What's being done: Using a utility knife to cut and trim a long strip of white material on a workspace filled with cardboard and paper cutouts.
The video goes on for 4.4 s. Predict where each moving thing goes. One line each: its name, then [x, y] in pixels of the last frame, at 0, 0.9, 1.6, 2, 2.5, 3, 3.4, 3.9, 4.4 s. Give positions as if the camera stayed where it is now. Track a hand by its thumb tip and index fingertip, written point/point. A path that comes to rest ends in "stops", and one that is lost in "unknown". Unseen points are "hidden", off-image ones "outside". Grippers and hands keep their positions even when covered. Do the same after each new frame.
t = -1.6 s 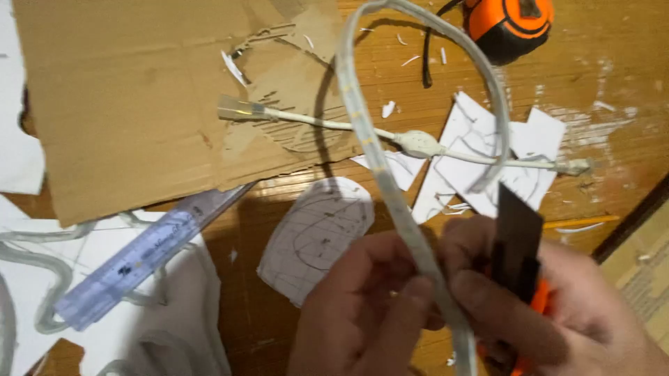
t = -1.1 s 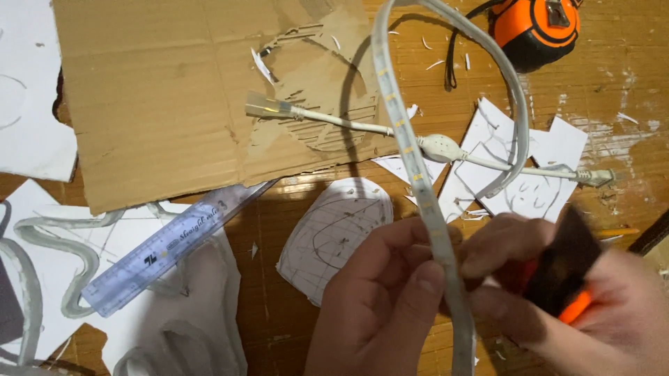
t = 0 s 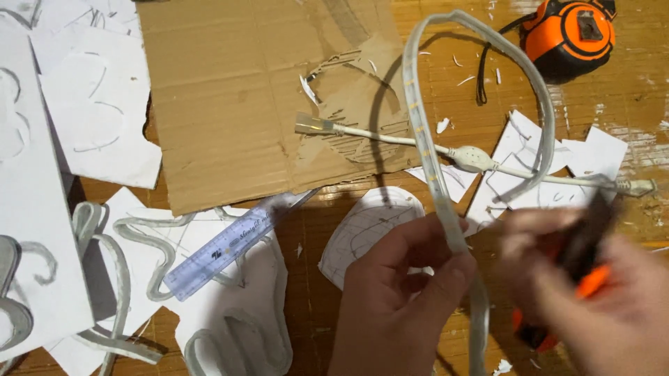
long white LED strip: [458, 245] [371, 201] [519, 270] [507, 237] [557, 233] [548, 236] [545, 233] [525, 231] [501, 254]
orange and black utility knife: [573, 274] [532, 362] outside [649, 294] [602, 284] [585, 290] [590, 283] [584, 288] [650, 314]
left hand: [467, 272]/[468, 233] [444, 348]/[455, 308] [506, 305]/[518, 268] [499, 284]/[514, 222] [520, 294]/[554, 234] [518, 285]/[539, 243] [513, 285]/[539, 256] [488, 271]/[509, 268] [483, 274]/[512, 295]
right hand: [530, 278]/[531, 240] outside/[503, 346] [602, 242]/[658, 260] unknown

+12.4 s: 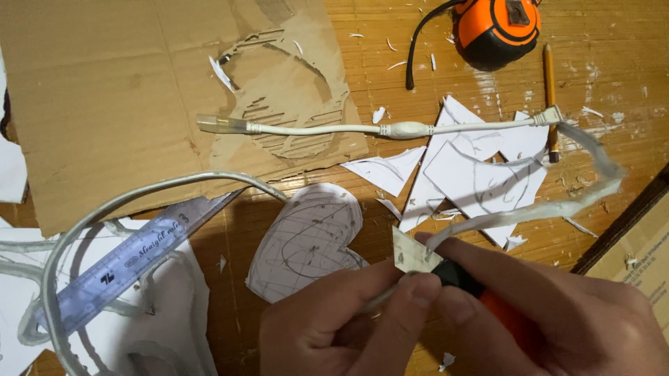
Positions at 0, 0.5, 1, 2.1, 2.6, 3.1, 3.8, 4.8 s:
long white LED strip: [437, 240] [439, 234] [410, 253] [445, 249] [453, 260] [463, 254] [484, 296] [516, 324]
orange and black utility knife: hidden hidden hidden [649, 252] outside outside outside outside
left hand: [421, 295]/[416, 282] [422, 283]/[406, 275] [417, 272]/[405, 258] [430, 282]/[431, 281] [446, 300]/[432, 271] [444, 295]/[444, 267] [438, 296]/[462, 293] [474, 349]/[493, 349]

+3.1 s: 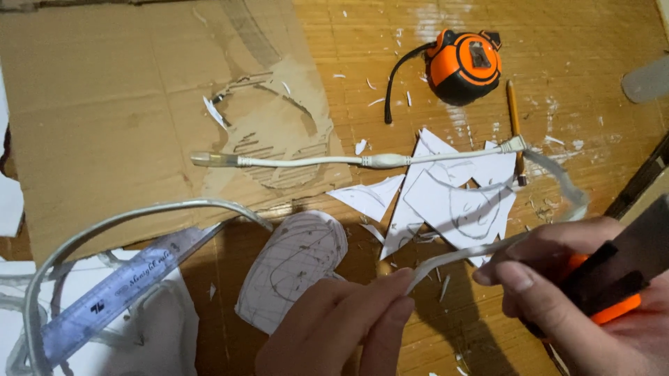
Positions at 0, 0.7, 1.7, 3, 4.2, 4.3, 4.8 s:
long white LED strip: [422, 272] [443, 309] [475, 334] [406, 262] [392, 253] stops
orange and black utility knife: [606, 280] [622, 287] [633, 363] [453, 307] [434, 300] stops
left hand: [405, 311]/[403, 284] [398, 312]/[422, 307] [434, 359]/[454, 359] [385, 300]/[403, 272] [373, 299]/[391, 275] [372, 297]/[392, 276] [365, 299]/[367, 268]
right hand: [509, 277]/[527, 253] [564, 253]/[559, 226] [520, 352]/[502, 302] [420, 319]/[425, 284] [404, 308]/[413, 273] [407, 308]/[412, 274] [402, 304]/[409, 274]

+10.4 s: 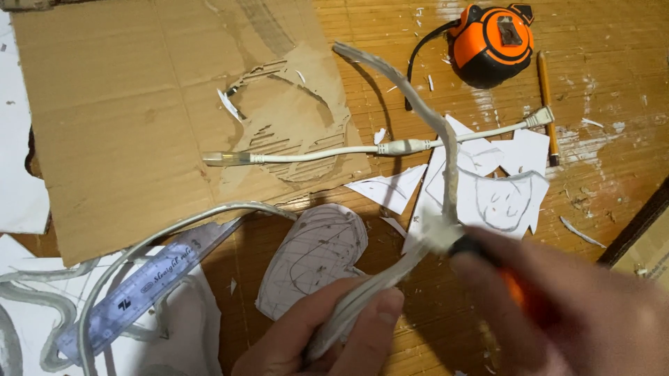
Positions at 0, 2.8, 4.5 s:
long white LED strip: [392, 274] [416, 264] [405, 257]
left hand: [387, 305]/[371, 289] [399, 309]/[421, 278] [394, 313]/[390, 273]

